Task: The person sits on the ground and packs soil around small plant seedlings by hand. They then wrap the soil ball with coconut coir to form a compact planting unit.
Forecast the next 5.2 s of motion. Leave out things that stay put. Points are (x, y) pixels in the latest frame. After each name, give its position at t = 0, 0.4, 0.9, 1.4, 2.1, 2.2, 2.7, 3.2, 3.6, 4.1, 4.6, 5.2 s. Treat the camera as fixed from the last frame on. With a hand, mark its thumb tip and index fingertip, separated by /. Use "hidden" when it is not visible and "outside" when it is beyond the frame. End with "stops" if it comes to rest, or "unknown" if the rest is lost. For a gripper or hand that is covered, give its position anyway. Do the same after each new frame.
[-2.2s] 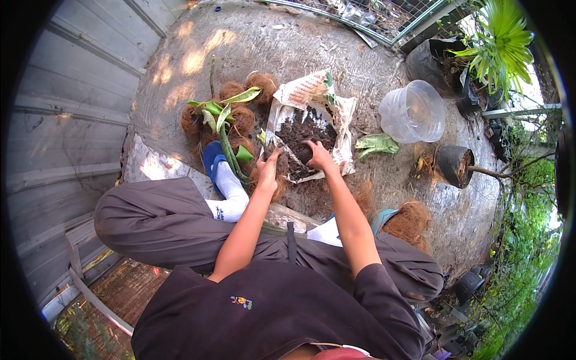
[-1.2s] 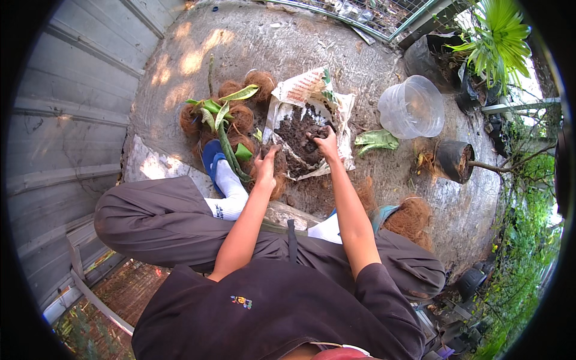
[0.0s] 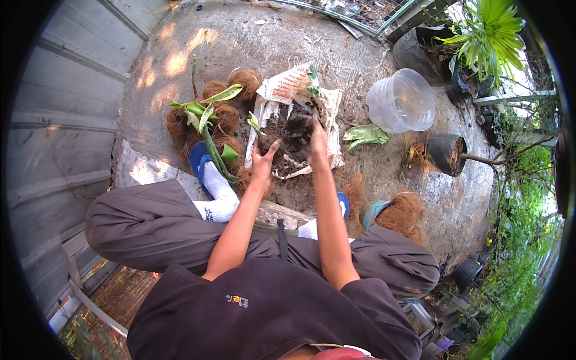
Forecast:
seedling with soil ball: (265, 144) (274, 145) (272, 148) (292, 156) (291, 157) (293, 158) (297, 153) (295, 163) (293, 169) (300, 166) (297, 166) (290, 166)
left hand: (278, 141)/(268, 132) (281, 144)/(274, 136) (283, 151)/(278, 139) (299, 164)/(289, 141) (294, 162)/(295, 144) (298, 163)/(302, 147) (289, 135)/(283, 122) (311, 168)/(303, 160) (305, 169)/(302, 163) (315, 169)/(312, 154) (310, 171)/(308, 164) (301, 165)/(293, 153)
right hand: (315, 114)/(301, 116) (310, 144)/(295, 136) (306, 143)/(304, 138) (301, 145)/(292, 144) (296, 152)/(286, 148) (298, 152)/(288, 147) (309, 145)/(294, 139) (303, 142)/(290, 145) (298, 154)/(289, 153) (316, 153)/(303, 149) (299, 150)/(291, 149) (300, 151)/(290, 152)

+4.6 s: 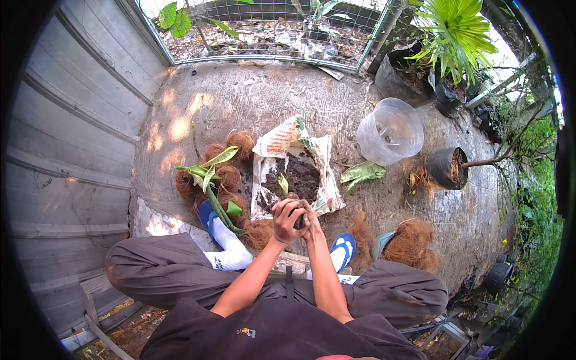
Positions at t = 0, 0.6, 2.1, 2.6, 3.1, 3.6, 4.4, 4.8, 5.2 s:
left hand: (306, 217)/(302, 211) (296, 213)/(288, 203) (300, 208)/(296, 204) (293, 207)/(289, 199) (301, 214)/(295, 207) (307, 211)/(298, 205) (300, 205)/(292, 198) (304, 206)/(302, 196) (298, 215)/(293, 207)

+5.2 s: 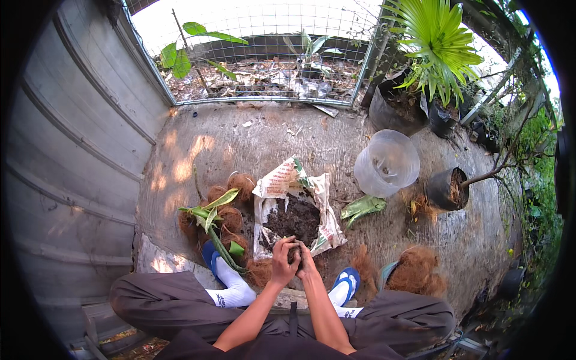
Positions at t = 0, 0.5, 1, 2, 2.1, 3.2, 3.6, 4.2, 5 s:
seedling with soil ball: (293, 254) (298, 252) (280, 255) (273, 255) (273, 255) (271, 252) (270, 247) (263, 251) (270, 247)
left hand: (300, 252)/(295, 245) (292, 247)/(285, 236) (276, 244)/(281, 245) (269, 247)/(271, 245) (270, 247)/(272, 245) (263, 247)/(273, 233) (263, 248)/(274, 225) (253, 246)/(268, 228) (269, 246)/(272, 237)
right hand: (298, 241)/(290, 240) (303, 237)/(294, 237) (296, 232)/(296, 233) (303, 221)/(305, 209) (303, 220)/(305, 209) (313, 207)/(315, 204) (290, 241)/(299, 232) (274, 249)/(277, 242) (302, 231)/(301, 230)

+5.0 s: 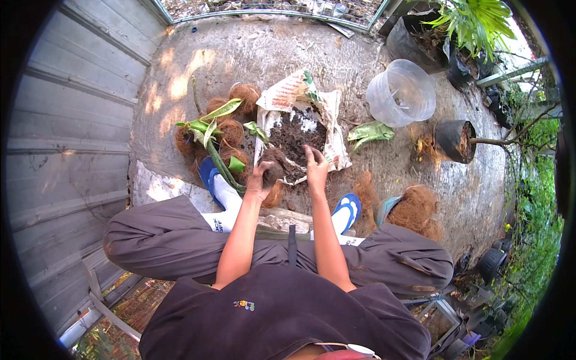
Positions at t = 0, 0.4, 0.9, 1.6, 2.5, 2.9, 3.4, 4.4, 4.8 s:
seedling with soil ball: (272, 165) (282, 168) (276, 170) (280, 170) (282, 173) (289, 173) (286, 172) (293, 174) (292, 173)
left hand: (270, 163)/(274, 153) (284, 167)/(274, 165) (274, 163)/(273, 161) (285, 170)/(274, 165) (286, 170)/(274, 154) (297, 176)/(292, 161) (294, 175)/(288, 159) (304, 178)/(299, 171) (300, 174)/(295, 170)
right hand: (307, 149)/(305, 148) (292, 155)/(278, 162) (277, 156)/(276, 158) (282, 166)/(279, 157) (283, 164)/(276, 160) (290, 159)/(282, 159) (288, 163)/(278, 158) (297, 158)/(290, 158) (296, 159)/(286, 158)

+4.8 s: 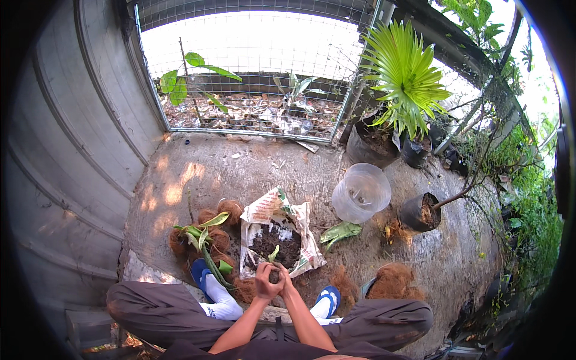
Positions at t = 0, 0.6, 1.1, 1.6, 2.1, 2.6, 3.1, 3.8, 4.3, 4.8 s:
seedling with soil ball: (274, 274) (278, 275) (275, 271) (273, 269) (282, 270) (282, 267) (286, 267) (276, 258) (256, 264) (242, 260)
left hand: (280, 274)/(275, 270) (286, 275)/(282, 266) (283, 273)/(277, 264) (279, 269)/(273, 262) (292, 270)/(284, 264) (291, 267)/(284, 263) (296, 268)/(288, 260) (284, 255)/(271, 248) (249, 254)/(257, 253) (227, 253)/(245, 249)
right hand: (276, 264)/(268, 263) (284, 264)/(276, 263) (281, 264)/(272, 263) (282, 263)/(272, 262) (289, 261)/(280, 261) (289, 260)/(281, 260) (294, 258)/(286, 258) (284, 247)/(276, 249) (291, 238)/(283, 245) (268, 260)/(269, 243)

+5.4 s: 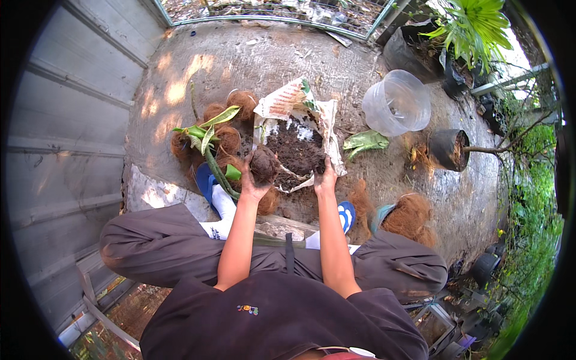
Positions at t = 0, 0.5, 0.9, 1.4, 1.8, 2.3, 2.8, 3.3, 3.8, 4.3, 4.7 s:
seedling with soil ball: (262, 166) (274, 160) (266, 163) (267, 166) (275, 161) (276, 163) (269, 161) (269, 162) (268, 162) (274, 162) (260, 162)
left hand: (249, 153)/(263, 148) (263, 154)/(276, 146) (252, 155)/(270, 148) (253, 155)/(274, 149) (269, 158)/(276, 150) (268, 158)/(276, 152) (262, 156)/(269, 151) (259, 155)/(267, 151) (259, 155)/(268, 150) (270, 158)/(265, 150) (262, 158)/(263, 151)
right hand: (326, 156)/(327, 153) (310, 150)/(306, 146) (306, 151)/(303, 148) (323, 147)/(311, 150) (307, 145)/(304, 150) (295, 151)/(296, 148) (306, 147)/(306, 145) (315, 145)/(310, 148) (303, 151)/(301, 147) (303, 146)/(304, 143) (271, 168)/(269, 153)

